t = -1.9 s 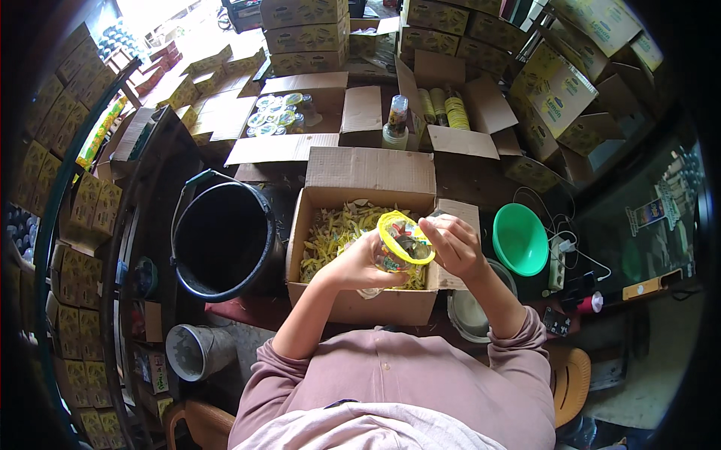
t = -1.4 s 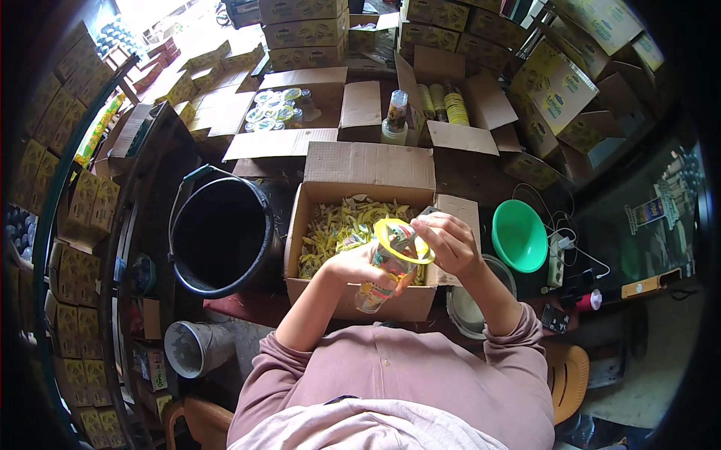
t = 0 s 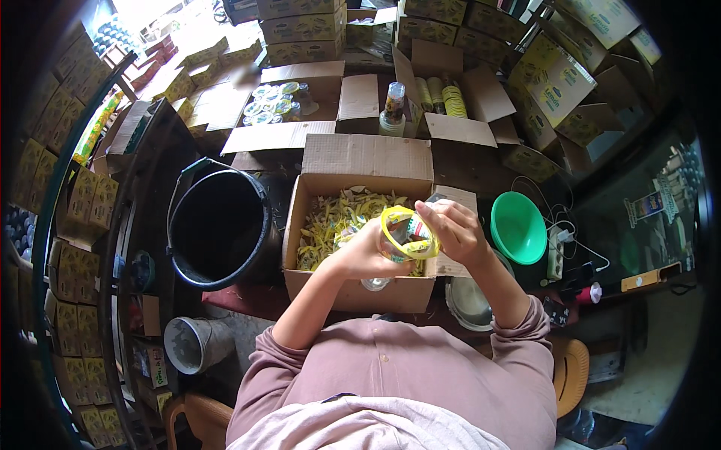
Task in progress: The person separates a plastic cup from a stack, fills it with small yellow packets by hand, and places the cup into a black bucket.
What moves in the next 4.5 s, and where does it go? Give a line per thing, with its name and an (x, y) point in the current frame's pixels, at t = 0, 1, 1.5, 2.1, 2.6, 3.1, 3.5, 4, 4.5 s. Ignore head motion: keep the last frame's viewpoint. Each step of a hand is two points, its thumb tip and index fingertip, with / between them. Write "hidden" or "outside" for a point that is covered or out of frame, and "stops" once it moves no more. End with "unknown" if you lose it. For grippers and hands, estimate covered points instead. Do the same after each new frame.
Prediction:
clear printed plastic cup with yellow rim: (398, 242) (381, 262) (386, 271) (353, 218) (363, 203) (380, 199) (383, 200) (360, 175) (345, 195)
small flat metal blade: (424, 214) (404, 221) (402, 222) (404, 214) (406, 207) (407, 203) (408, 200) (409, 196) (447, 218)
left hand: (411, 262)/(419, 230) (364, 260)/(409, 273) (355, 260)/(408, 287) (354, 229)/(368, 198) (369, 216)/(374, 186) (398, 219)/(382, 222) (397, 224)/(385, 230) (356, 196)/(351, 159) (326, 210)/(339, 185)
right hand: (426, 225)/(419, 200) (403, 238)/(404, 227) (407, 230)/(409, 222) (447, 220)/(423, 190) (430, 221)/(423, 211) (403, 229)/(409, 223) (401, 233)/(404, 219) (432, 211)/(428, 203) (459, 230)/(462, 220)

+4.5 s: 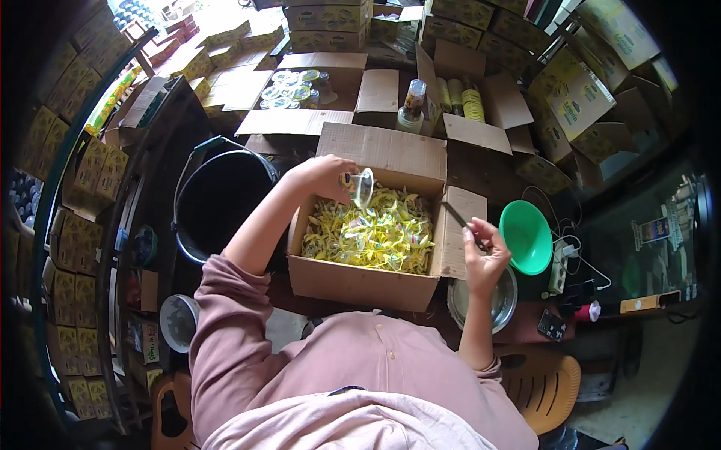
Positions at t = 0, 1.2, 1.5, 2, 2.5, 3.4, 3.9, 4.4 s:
clear printed plastic cup with yellow rim: (356, 186) (399, 211) (396, 210) (389, 216) (356, 205) (402, 247) (382, 221) (382, 207)
small flat metal blade: (457, 218) (415, 217) (432, 218) (433, 215) (429, 221) (432, 217) (426, 242) (437, 214)
left hand: (336, 199)/(351, 176) (381, 227)/(410, 185) (376, 225)/(404, 181) (371, 230)/(398, 187) (346, 220)/(364, 181) (390, 262)/(413, 237) (380, 247)/(377, 212) (394, 236)/(377, 184)
right hand: (469, 231)/(472, 221) (406, 224)/(404, 212) (425, 225)/(426, 216) (422, 217)/(424, 212) (432, 225)/(434, 221) (435, 221)/(444, 207) (437, 234)/(444, 228) (429, 234)/(438, 219)

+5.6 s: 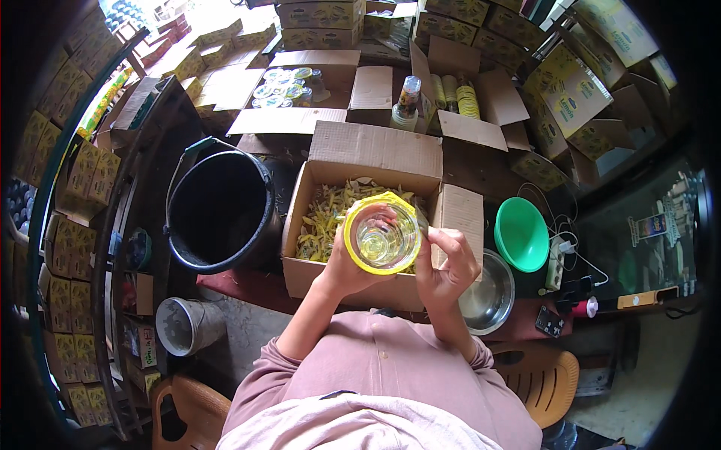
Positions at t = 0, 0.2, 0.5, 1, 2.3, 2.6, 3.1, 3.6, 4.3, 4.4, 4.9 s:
left hand: (402, 267)/(382, 207) (401, 268)/(382, 209) (406, 274)/(393, 218) (402, 272)/(388, 211) (407, 264)/(378, 207) (407, 259)/(381, 208) (404, 268)/(381, 216) (407, 272)/(377, 219) stops
right hand: (420, 237)/(427, 231) (421, 236)/(427, 231) (424, 234)/(429, 227) (423, 245)/(431, 240) (424, 237)/(440, 220) (422, 237)/(453, 213) (425, 242)/(460, 212) (419, 255)/(460, 231) (419, 249)/(458, 227) (419, 246)/(454, 223) (416, 243)/(452, 218)

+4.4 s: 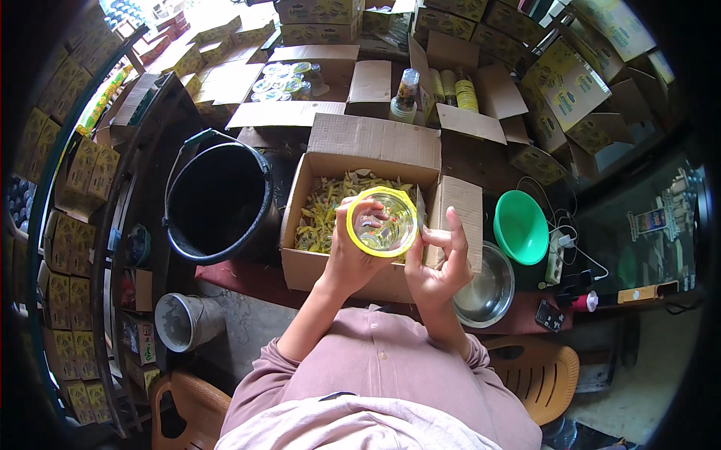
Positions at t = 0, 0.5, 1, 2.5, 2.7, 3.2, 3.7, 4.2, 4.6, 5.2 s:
right hand: (418, 233)/(453, 208) (415, 230)/(451, 204) (422, 228)/(455, 196) (415, 228)/(445, 201) (417, 229)/(433, 217) (417, 227)/(427, 218) (422, 225)/(432, 214) (422, 225)/(428, 216) (420, 230)/(437, 217) (418, 233)/(427, 223)

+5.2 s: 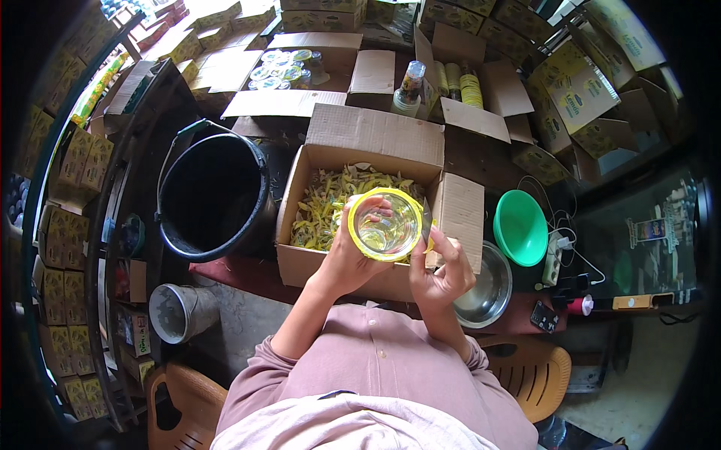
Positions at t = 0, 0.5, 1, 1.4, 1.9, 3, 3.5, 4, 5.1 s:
small flat metal blade: (427, 222) (433, 220) (436, 213) (432, 218) (432, 219) (436, 212) (436, 208) (433, 220) (432, 205)
left hand: (402, 255)/(376, 199) (404, 258)/(382, 201) (407, 263)/(387, 205) (402, 261)/(384, 203) (398, 252)/(382, 198) (402, 254)/(391, 202) (404, 258)/(393, 206) (401, 250)/(389, 199) (403, 254)/(390, 205)
right hand: (421, 238)/(432, 228) (426, 237)/(437, 227) (427, 234)/(440, 221) (423, 235)/(435, 224) (423, 236)/(438, 224) (425, 231)/(440, 218) (427, 228)/(440, 215) (424, 239)/(441, 224) (427, 227)/(439, 207)

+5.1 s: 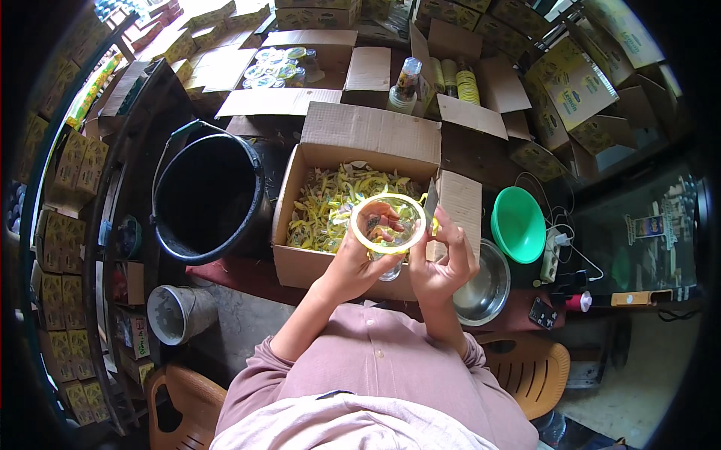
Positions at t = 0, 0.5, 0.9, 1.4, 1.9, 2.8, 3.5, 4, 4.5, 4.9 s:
clear printed plastic cup with yellow rim: (389, 231) (392, 235) (390, 234) (391, 240) (389, 238) (390, 233) (388, 235) (392, 251) (381, 228) (376, 230)
small flat metal blade: (430, 205) (433, 206) (434, 216) (441, 213) (433, 222) (429, 211) (429, 213) (421, 215) (419, 205) (424, 215)
left hand: (401, 254)/(387, 205) (398, 260)/(392, 209) (396, 259)/(391, 209) (401, 263)/(396, 213) (410, 268)/(395, 209) (409, 268)/(384, 200) (397, 264)/(376, 207) (397, 282)/(396, 218) (393, 260)/(380, 197) (388, 259)/(369, 196)
right hand: (425, 228)/(438, 207) (427, 231)/(440, 212) (426, 236)/(441, 219) (433, 236)/(449, 215) (429, 239)/(441, 224) (426, 233)/(435, 214) (422, 234)/(471, 204) (416, 234)/(469, 196) (414, 226)/(443, 203) (414, 235)/(430, 226)

